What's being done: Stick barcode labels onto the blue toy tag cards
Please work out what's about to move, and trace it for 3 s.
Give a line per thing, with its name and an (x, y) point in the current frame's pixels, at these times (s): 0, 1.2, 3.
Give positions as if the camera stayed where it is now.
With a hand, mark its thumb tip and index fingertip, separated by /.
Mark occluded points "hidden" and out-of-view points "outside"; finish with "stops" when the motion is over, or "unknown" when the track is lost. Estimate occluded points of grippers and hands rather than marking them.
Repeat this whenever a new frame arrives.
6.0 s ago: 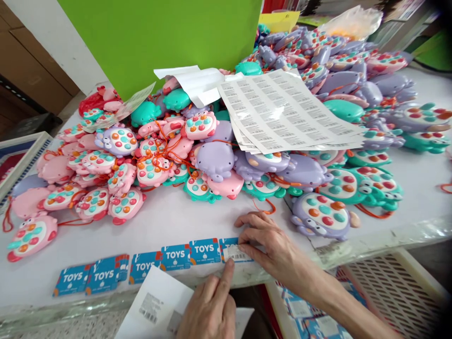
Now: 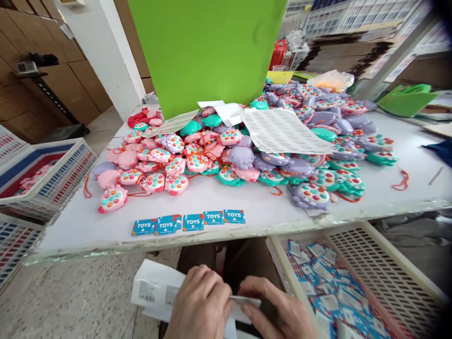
white label backing sheet: (169, 294) (241, 274) (230, 288)
left hand: (223, 294)/(229, 306) (221, 262)/(227, 267) (220, 257)/(215, 279)
right hand: (243, 298)/(239, 297) (253, 258)/(254, 268) (234, 262)/(230, 278)

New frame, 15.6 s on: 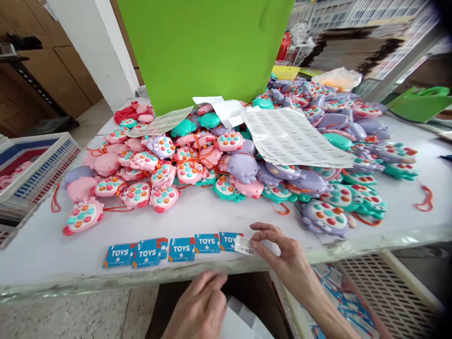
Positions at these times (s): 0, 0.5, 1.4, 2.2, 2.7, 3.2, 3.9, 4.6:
white label backing sheet: (244, 323) (244, 303) (241, 302) (241, 302) (242, 302) (243, 304) (242, 306) (233, 313)
blue TOYS tag card: (232, 242) (232, 242) (232, 242) (232, 242) (232, 242) (232, 242) (233, 243) (249, 232)
white barcode label: (245, 246) (237, 243) (235, 243) (234, 243) (234, 244) (233, 244) (233, 243) hidden
left hand: (215, 298)/(228, 306) (218, 278)/(230, 286) (219, 277)/(232, 280) (219, 276)/(232, 279) (220, 278)/(231, 281) (217, 278)/(231, 276) (217, 280)/(230, 281) (201, 285)/(213, 283)
right hand: (252, 241)/(251, 247) (242, 236)/(239, 243) (239, 237)/(237, 242) (238, 237)/(237, 242) (238, 238)/(236, 242) (238, 236)/(236, 240) (234, 229)/(238, 213) (243, 252)/(240, 228)

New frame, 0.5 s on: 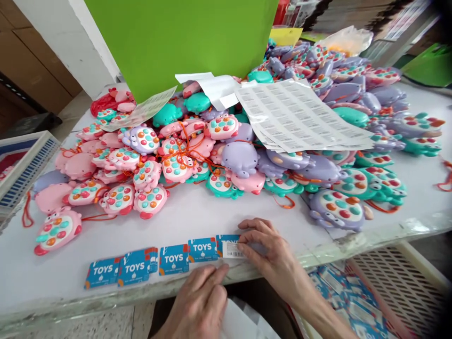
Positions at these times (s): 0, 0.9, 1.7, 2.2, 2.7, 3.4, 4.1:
white label backing sheet: (246, 323) (242, 323) (243, 323) (244, 322) (245, 320) (244, 323) (234, 334)
blue TOYS tag card: (231, 246) (231, 246) (231, 246) (231, 246) (231, 246) (231, 246) (249, 232)
left hand: (215, 294)/(229, 300) (216, 294)/(231, 294) (216, 293)/(231, 293) (217, 294)/(231, 294) (214, 291)/(230, 285) (214, 294)/(229, 292) (196, 303)/(210, 298)
right hand: (240, 241)/(238, 249) (237, 241)/(235, 248) (236, 240)/(235, 247) (236, 242)/(234, 247) (236, 240)/(234, 245) (232, 231)/(235, 212) (242, 257)/(238, 230)

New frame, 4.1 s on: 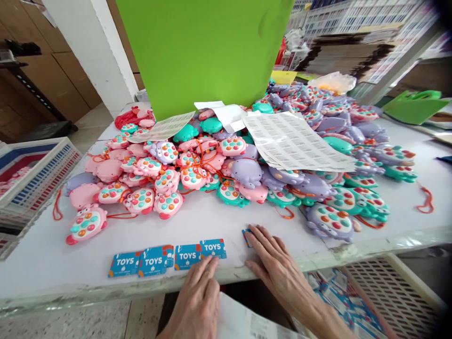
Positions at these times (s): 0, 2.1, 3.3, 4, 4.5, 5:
white label backing sheet: (244, 322) outside (239, 338) (245, 314) stops
white barcode label: hidden outside (269, 325) (223, 252) stops
left hand: (209, 294)/(221, 291) (217, 321)/(220, 331) (215, 305)/(213, 325) (213, 291)/(222, 300) (212, 293)/(221, 300) (210, 292)/(219, 303)
right hand: (249, 258)/(245, 234) outside/(260, 332) (260, 303)/(258, 310) (224, 242)/(223, 252) stops

